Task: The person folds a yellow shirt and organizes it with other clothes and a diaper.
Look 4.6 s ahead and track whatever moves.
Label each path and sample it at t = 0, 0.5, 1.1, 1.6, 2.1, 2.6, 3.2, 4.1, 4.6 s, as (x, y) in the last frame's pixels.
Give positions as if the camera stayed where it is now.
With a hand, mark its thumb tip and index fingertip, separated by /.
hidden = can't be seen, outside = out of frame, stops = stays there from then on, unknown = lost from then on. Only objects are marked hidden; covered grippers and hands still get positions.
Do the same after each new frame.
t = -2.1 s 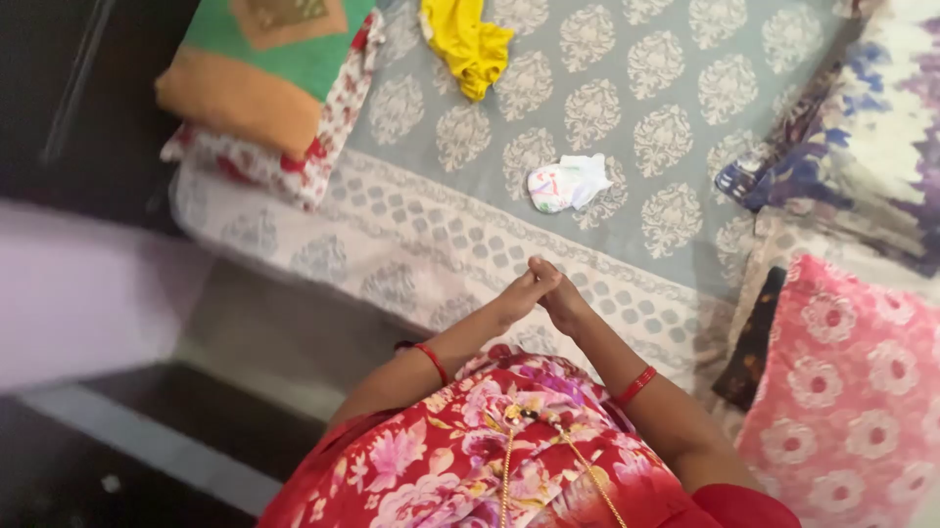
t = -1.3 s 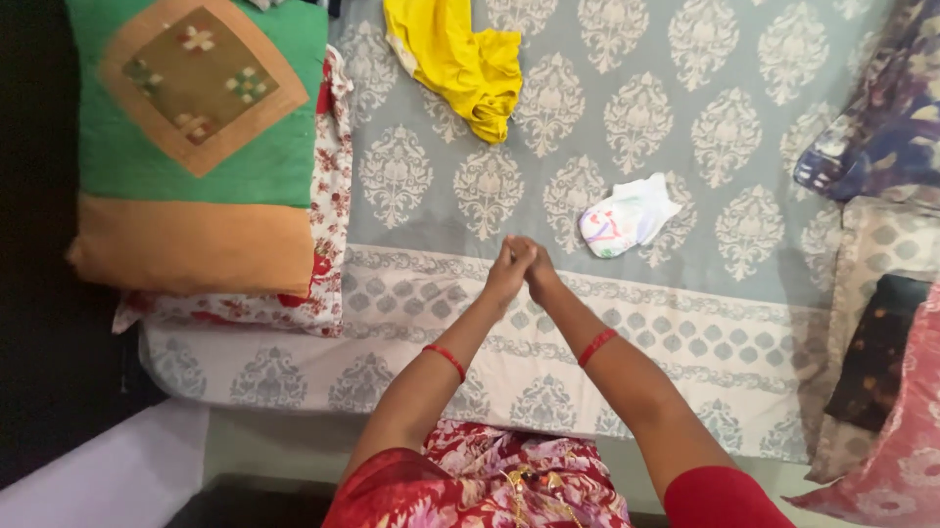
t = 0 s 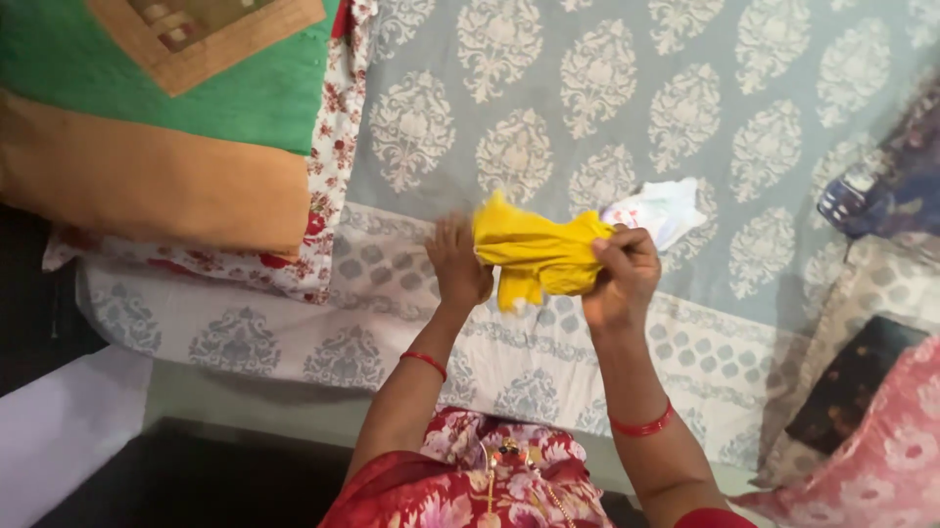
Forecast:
yellow shirt: (540, 252) (504, 268) (519, 271) (564, 364) (645, 468) outside (680, 510) (670, 508) (613, 390)
left hand: (491, 256)/(467, 216) (447, 308)/(446, 304) (475, 314)/(471, 303) (587, 394)/(566, 387) (634, 447)/(646, 429) outside (710, 526)/(727, 498) (684, 494)/(675, 468) (594, 361)/(589, 336)
right hand: (596, 245)/(618, 247) (563, 310)/(561, 290) (533, 351)/(536, 341) (615, 385)/(601, 369) (728, 464)/(721, 451) (755, 514)/(749, 500) (746, 516)/(751, 500) (713, 486)/(702, 470) (653, 369)/(642, 367)

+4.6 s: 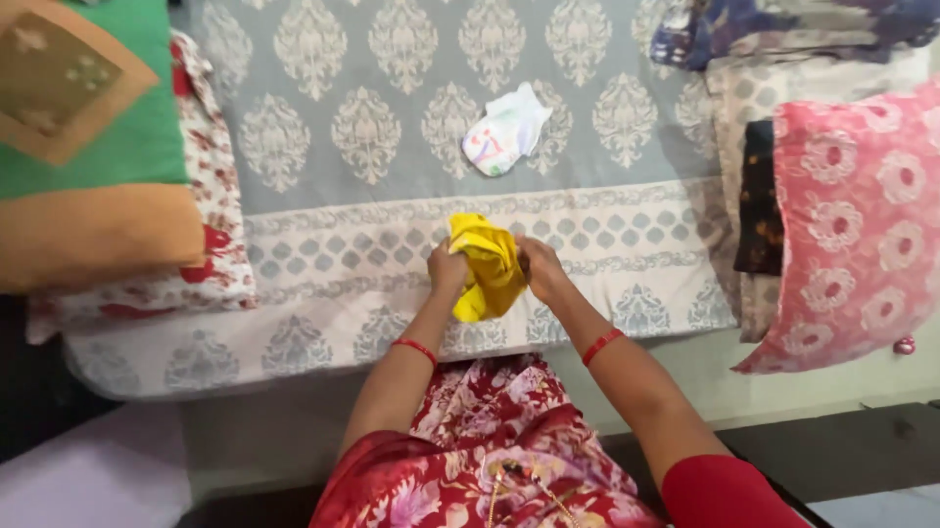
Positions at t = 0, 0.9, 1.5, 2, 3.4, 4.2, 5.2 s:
yellow shirt: (486, 267) (482, 226) (549, 330) (792, 444) outside outside outside
white printed diaper: (505, 131) (511, 151) (610, 253) (925, 440) outside outside outside
left hand: (463, 251)/(454, 234) (461, 210)/(455, 185) (551, 291)/(566, 280) (810, 421)/(853, 431) outside outside outside
right hand: (515, 237)/(511, 241) (504, 178)/(513, 172) (627, 313)/(616, 296) outside/(932, 451) outside outside outside

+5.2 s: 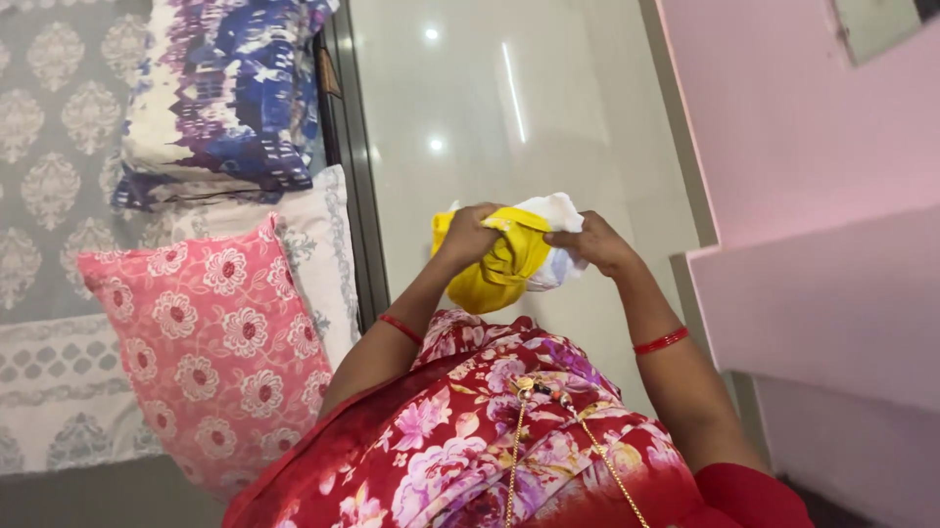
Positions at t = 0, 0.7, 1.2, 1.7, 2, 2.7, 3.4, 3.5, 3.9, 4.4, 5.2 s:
yellow shirt: (496, 261) (447, 82) outside outside outside outside outside outside outside outside outside
white printed diaper: (554, 239) outside outside outside outside outside outside outside outside outside outside
left hand: (502, 225)/(511, 211) (432, 49)/(441, 34) outside outside outside outside outside outside outside outside outside
right hand: (548, 238)/(552, 243) outside outside outside outside outside outside outside outside outside outside

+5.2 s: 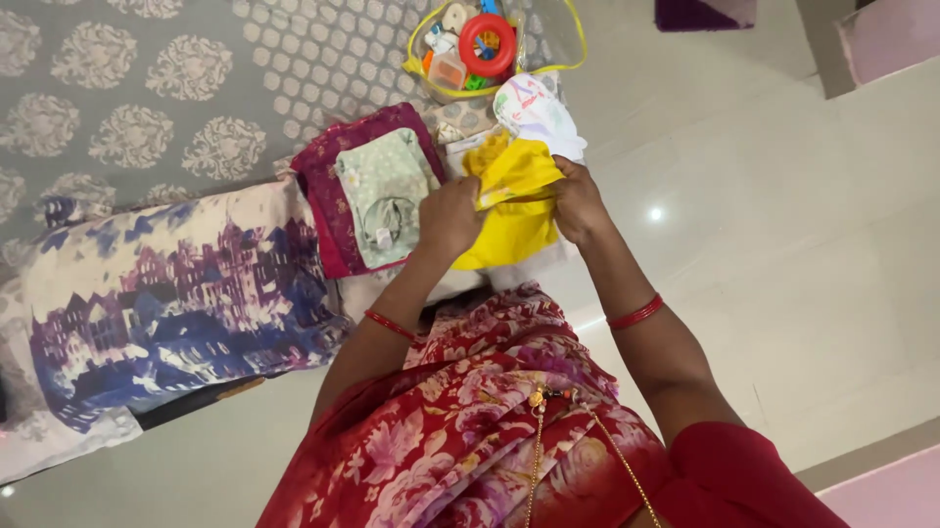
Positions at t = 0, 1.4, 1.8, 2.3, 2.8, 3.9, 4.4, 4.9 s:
yellow shirt: (510, 202) (420, 410) (353, 460) outside (125, 512) (31, 356) (114, 353) (118, 345)
left hand: (490, 206)/(476, 191) (389, 401)/(382, 384) (299, 472)/(311, 438) outside/(132, 520) (77, 511)/(92, 480) (86, 406)/(36, 368) (103, 385)/(94, 359) (104, 380)/(94, 353)
right hand: (538, 176)/(529, 162) (424, 393)/(398, 385) (335, 428)/(322, 396) (194, 517)/(221, 513) (116, 487)/(103, 476) (9, 301)/outside (148, 340)/(146, 334) (151, 353)/(147, 342)

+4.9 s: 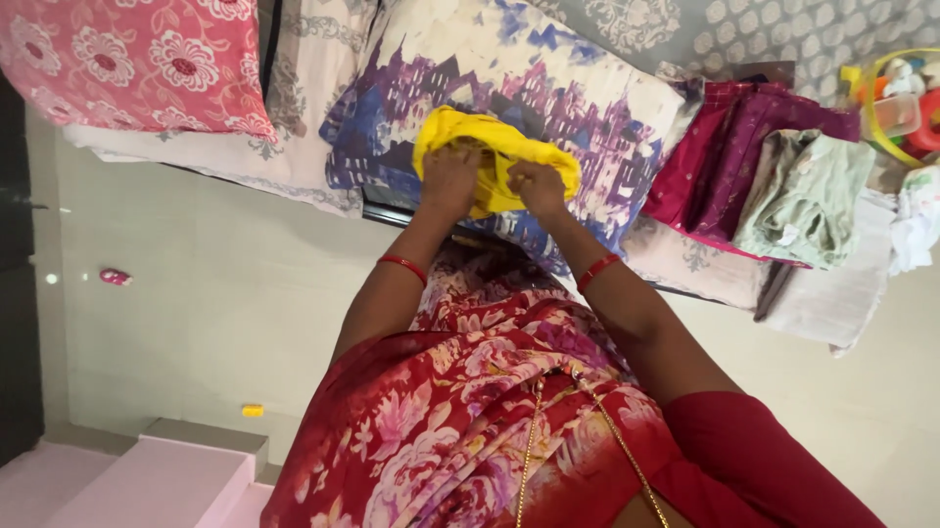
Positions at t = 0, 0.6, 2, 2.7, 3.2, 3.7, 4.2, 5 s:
yellow shirt: (493, 158) (528, 162) (489, 132) (527, 143) (521, 145) (500, 152) (487, 133) (506, 196)
left hand: (466, 183)/(473, 151) (538, 169)/(512, 171) (453, 180)/(445, 163) (460, 117)/(449, 109) (556, 161)/(566, 147) (522, 140)/(548, 104) (432, 109)/(434, 87) (435, 211)/(430, 203)
right hand: (509, 186)/(509, 171) (569, 168)/(570, 154) (505, 136)/(503, 127) (606, 133)/(603, 115) (581, 167)/(580, 120) (562, 169)/(536, 179) (626, 147)/(621, 145) (586, 234)/(581, 231)

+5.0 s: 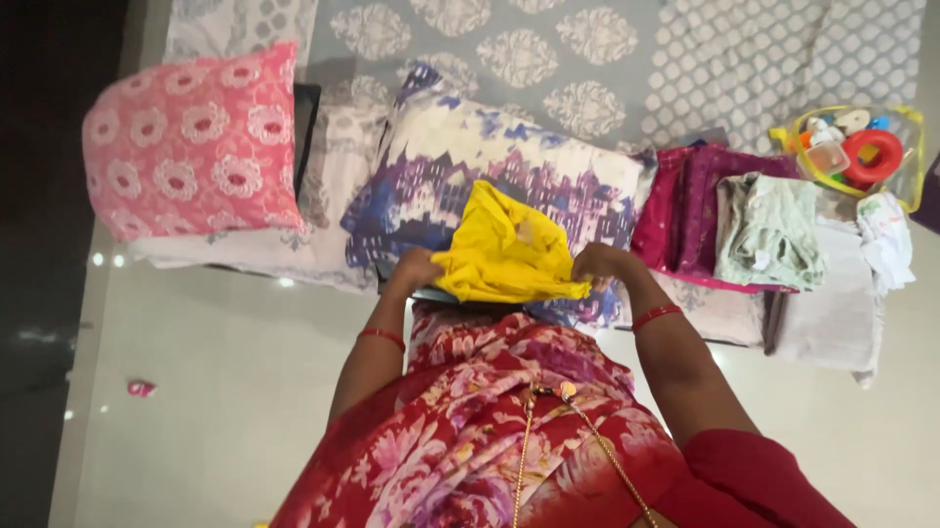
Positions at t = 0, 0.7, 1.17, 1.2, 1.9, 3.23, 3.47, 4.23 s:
yellow shirt: (505, 252) (506, 221) (506, 214) (504, 208) (547, 196) (551, 184) (583, 113) (519, 243)
left hand: (442, 266)/(437, 261) (436, 240)/(427, 229) (429, 235)/(427, 234) (428, 222)/(427, 221) (547, 300)/(538, 280) (473, 145)/(470, 122) unknown
right hand: (582, 273)/(577, 274) (603, 240)/(606, 243) (583, 208)/(596, 217) (580, 198)/(590, 207) (627, 196)/(642, 187) (653, 212)/(652, 203) (714, 111)/(716, 116) (605, 258)/(610, 267)

